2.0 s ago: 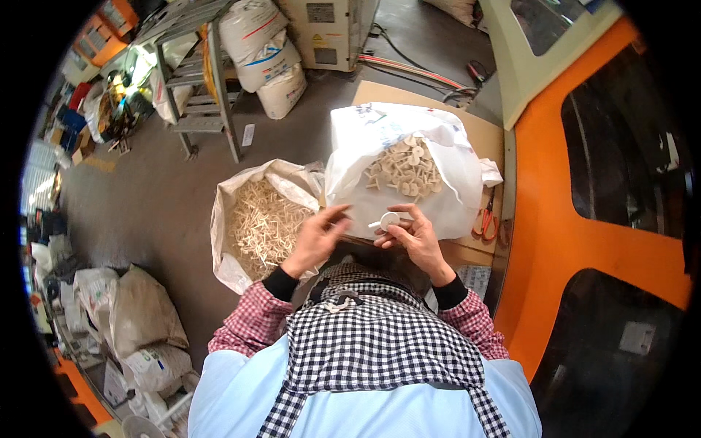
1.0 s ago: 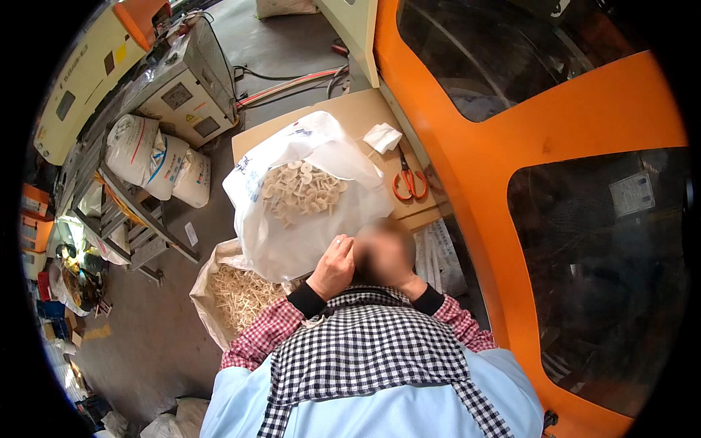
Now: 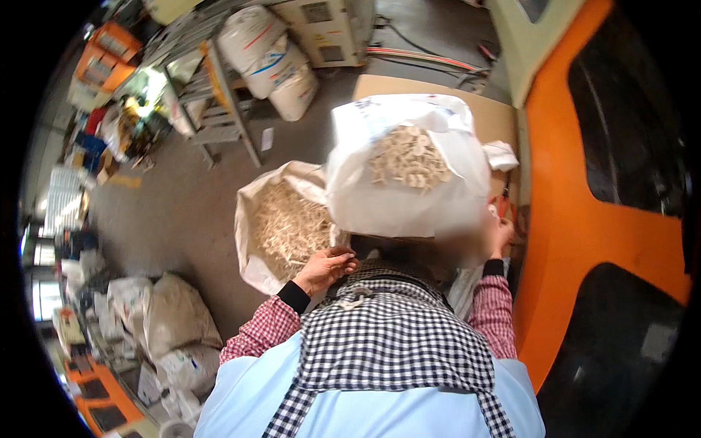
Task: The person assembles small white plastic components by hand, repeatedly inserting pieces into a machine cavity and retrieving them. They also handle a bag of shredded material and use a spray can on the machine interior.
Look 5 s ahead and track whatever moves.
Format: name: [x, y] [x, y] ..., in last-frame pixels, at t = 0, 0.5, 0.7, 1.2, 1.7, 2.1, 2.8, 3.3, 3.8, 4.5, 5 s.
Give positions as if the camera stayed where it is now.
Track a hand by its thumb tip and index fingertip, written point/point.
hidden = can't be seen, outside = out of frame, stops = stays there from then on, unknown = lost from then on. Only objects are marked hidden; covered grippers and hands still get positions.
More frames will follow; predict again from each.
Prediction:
orange sliding machine door: [613, 318] [613, 318] [613, 318] [642, 360] hidden hidden hidden hidden [618, 228] stops
white plastic molding runner: hidden hidden hidden hidden hidden hidden [673, 318] [672, 318] [636, 338] [468, 326] [448, 323]
white plastic disc part: hidden hidden hidden hidden hidden hidden hidden hidden [654, 324] [470, 303] [459, 302]
left hand: [344, 254]/[350, 253] [256, 211]/[263, 213] [357, 212]/[361, 213] [452, 287]/[451, 287] [505, 360]/[517, 361] [539, 380]/[560, 368] [594, 256]/[587, 252] [589, 245]/[582, 242] [570, 283]/[592, 259] [456, 310]/[464, 305] [442, 311]/[449, 307]
right hand: [494, 212]/[497, 219] [487, 242]/[486, 243] [502, 281]/[506, 279] outside outside [543, 426]/[553, 422] [659, 343]/[659, 336] [665, 339]/[665, 330] [623, 368]/[618, 359] [469, 359]/[494, 318] [456, 318]/[467, 295]

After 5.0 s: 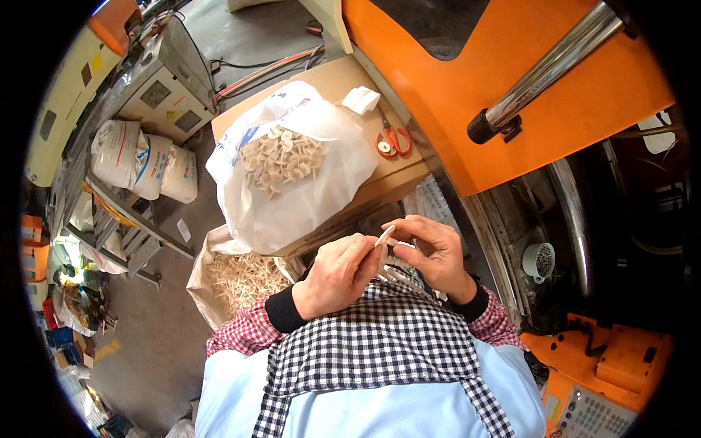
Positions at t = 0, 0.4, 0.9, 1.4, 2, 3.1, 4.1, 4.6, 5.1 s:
white plastic molding runner: [383, 257] [386, 253] [378, 243] [340, 222] [318, 248] [338, 225] [357, 240] [340, 218] [326, 203]
white plastic disc part: [386, 234] [385, 226] [374, 211] [326, 195] [294, 234] [327, 200] [367, 203] [385, 154] [384, 147]
white plastic disc part: hidden hidden hidden hidden hidden hidden [355, 227] [326, 212] [300, 199]
small white plastic stem: hidden hidden [392, 212] [359, 184] [295, 159] hidden hidden hidden hidden
left hand: [377, 253]/[378, 244] [377, 244]/[376, 238] [366, 218]/[369, 224] [323, 206]/[325, 208] [294, 241]/[305, 242] [325, 207]/[333, 208] [353, 212]/[357, 223] [336, 204]/[333, 204] [284, 200]/[298, 205]
right hand: [396, 250]/[389, 223] [398, 240]/[392, 221] [392, 220]/[385, 200] [366, 179]/[367, 197] [302, 173]/[289, 157] [350, 199]/[340, 183] [376, 199]/[362, 195] [387, 146]/[385, 159] [369, 179]/[358, 181]

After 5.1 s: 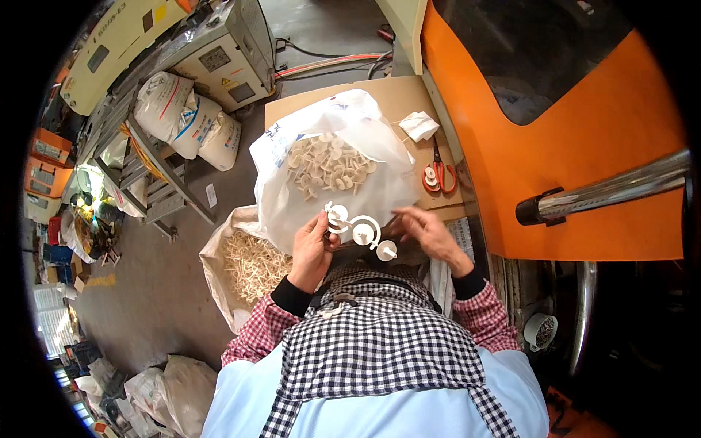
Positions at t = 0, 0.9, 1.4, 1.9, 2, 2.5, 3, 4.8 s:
white plastic molding runner: [361, 227] [387, 246] [354, 234] [340, 236] [346, 242] [339, 228] [341, 225] [326, 222]
white plastic disc part: [386, 251] [416, 243] [396, 215] [325, 148] [325, 148] hidden hidden hidden
white plastic disc part: [363, 233] [393, 248] [368, 229] [338, 226] [343, 238] [331, 217] [330, 215] hidden
white plastic disc part: [337, 215] [368, 258] [351, 256] [335, 255] [337, 259] [350, 252] [348, 245] [344, 250]
left hand: [321, 211]/[333, 219] [370, 252]/[367, 250] [343, 247]/[342, 244] [327, 244]/[331, 242] [332, 246]/[336, 242] [340, 235]/[348, 238] [340, 230]/[347, 234] [329, 238]/[337, 242]
right hand: [408, 215]/[397, 211] [418, 232]/[408, 230] [405, 202]/[399, 217] [346, 209]/[342, 203] [346, 234]/[336, 230] [364, 251]/[354, 243] [361, 239]/[357, 241] [353, 249]/[347, 242]

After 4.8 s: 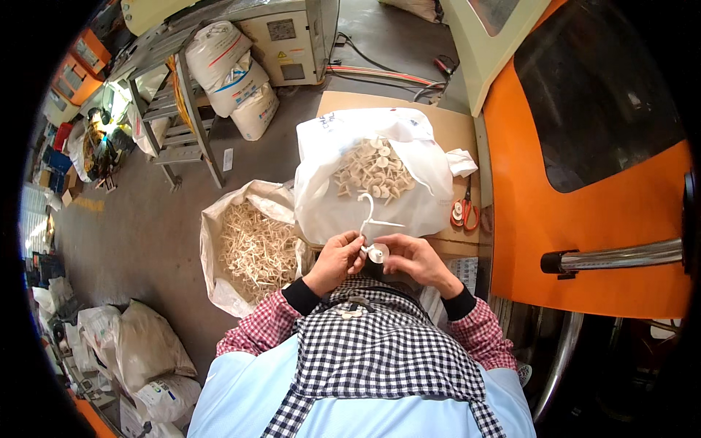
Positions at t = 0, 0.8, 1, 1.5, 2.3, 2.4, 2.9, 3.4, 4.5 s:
white plastic molding runner: [366, 221] [266, 245] [231, 241] hidden hidden hidden hidden hidden hidden
left hand: [364, 238]/[370, 243] [271, 244]/[273, 243] [239, 249]/[238, 250] [349, 260]/[347, 256] [486, 356]/[479, 349] [503, 360]/[491, 357] [533, 354]/[526, 364] [539, 347]/[538, 352] [529, 331]/[527, 335]
right hand: [387, 255]/[382, 247] [391, 173]/[384, 179] [384, 216]/[378, 221] [503, 354]/[508, 351] [508, 370]/[512, 369] [512, 372]/[515, 371] [526, 374]/[532, 372] [581, 351]/[580, 346] [633, 298]/[638, 301]

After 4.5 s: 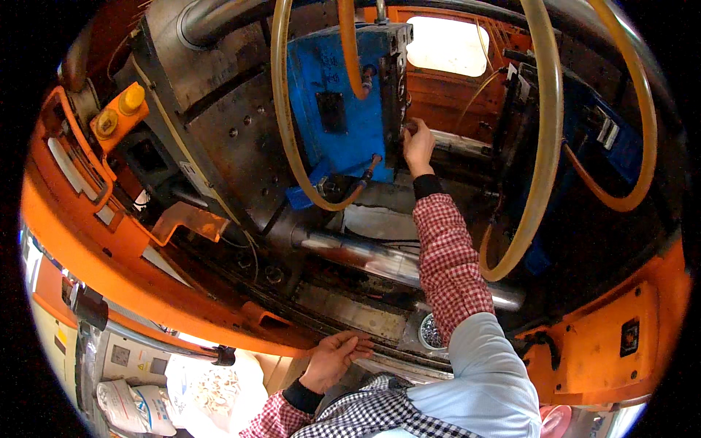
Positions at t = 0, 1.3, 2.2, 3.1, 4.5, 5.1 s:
left hand: [356, 338]/[366, 337] [343, 301]/[368, 308] [346, 326]/[364, 328] [351, 318]/[370, 335] [346, 333]/[365, 340] [354, 340]/[371, 349]
right hand: [409, 130]/[416, 119] [380, 269]/[378, 264] [405, 112]/[408, 110] [361, 332]/[360, 322] [406, 96]/[416, 79] [411, 128]/[422, 101]

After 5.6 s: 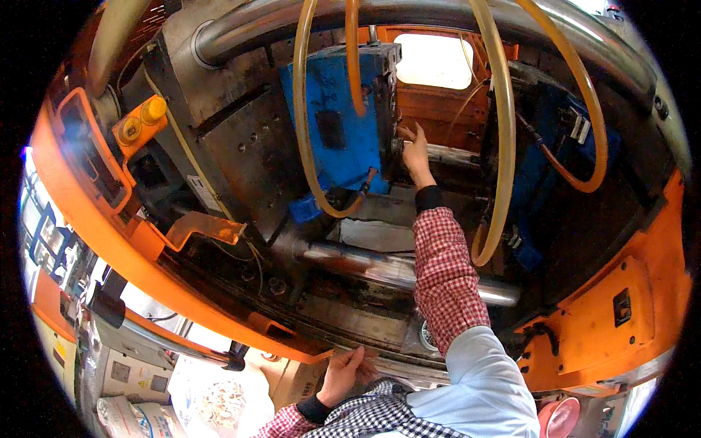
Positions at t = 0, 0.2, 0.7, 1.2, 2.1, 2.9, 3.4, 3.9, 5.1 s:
blue and white spray can: hidden hidden hidden hidden [605, 363] [591, 415] [464, 422] [422, 313] [472, 148]
left hand: [355, 350]/[372, 356] [356, 349]/[373, 356] [363, 352]/[378, 357] [364, 406]/[373, 401] [410, 433]/[404, 432] outside/[444, 431] outside/[465, 391] [433, 308]/[404, 258] [483, 127]/[466, 96]
right hand: [401, 149]/[407, 125] [400, 156]/[406, 134] [396, 164]/[399, 143] [350, 406]/[352, 389] [574, 389]/[585, 396] [581, 407]/[594, 421] [454, 429]/[493, 426] [424, 396]/[449, 378] [456, 427]/[457, 422]

